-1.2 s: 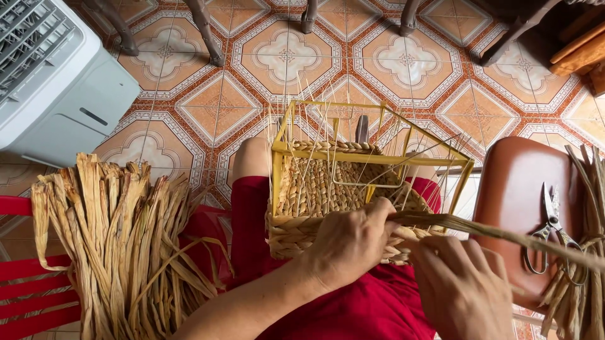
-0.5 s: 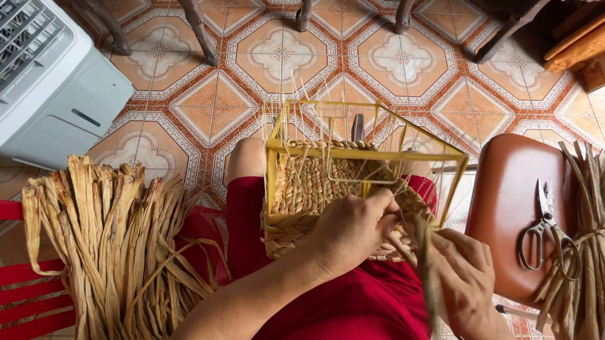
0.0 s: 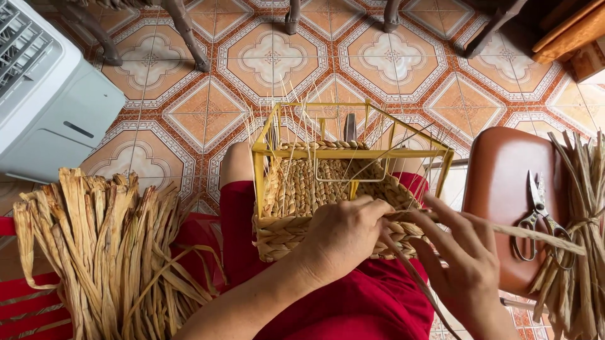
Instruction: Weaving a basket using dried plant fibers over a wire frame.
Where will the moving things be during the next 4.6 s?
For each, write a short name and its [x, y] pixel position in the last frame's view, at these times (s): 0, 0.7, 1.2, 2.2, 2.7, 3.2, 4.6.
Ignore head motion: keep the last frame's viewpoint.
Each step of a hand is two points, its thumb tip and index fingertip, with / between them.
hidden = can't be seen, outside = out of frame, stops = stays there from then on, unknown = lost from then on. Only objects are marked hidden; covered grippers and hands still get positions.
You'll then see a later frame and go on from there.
long dried fiber strand: [492, 228] [497, 236] [424, 233] [439, 262] [434, 260] [431, 259] [516, 253]
short dried fiber strand: [418, 280] [423, 239] [425, 212] [428, 221] [450, 223] [460, 199] [424, 190]
left hand: [386, 220]/[382, 217] [374, 226]/[375, 198] [399, 230]/[390, 218] [389, 214]/[382, 203] [416, 230]/[405, 225] [408, 218]/[403, 214] [422, 230]/[414, 225]
right hand: [426, 240]/[442, 204] [420, 254]/[402, 240] [424, 230]/[421, 216] [437, 238]/[451, 223] [442, 238]/[450, 224] [450, 228]/[439, 221] [429, 223]/[426, 213]

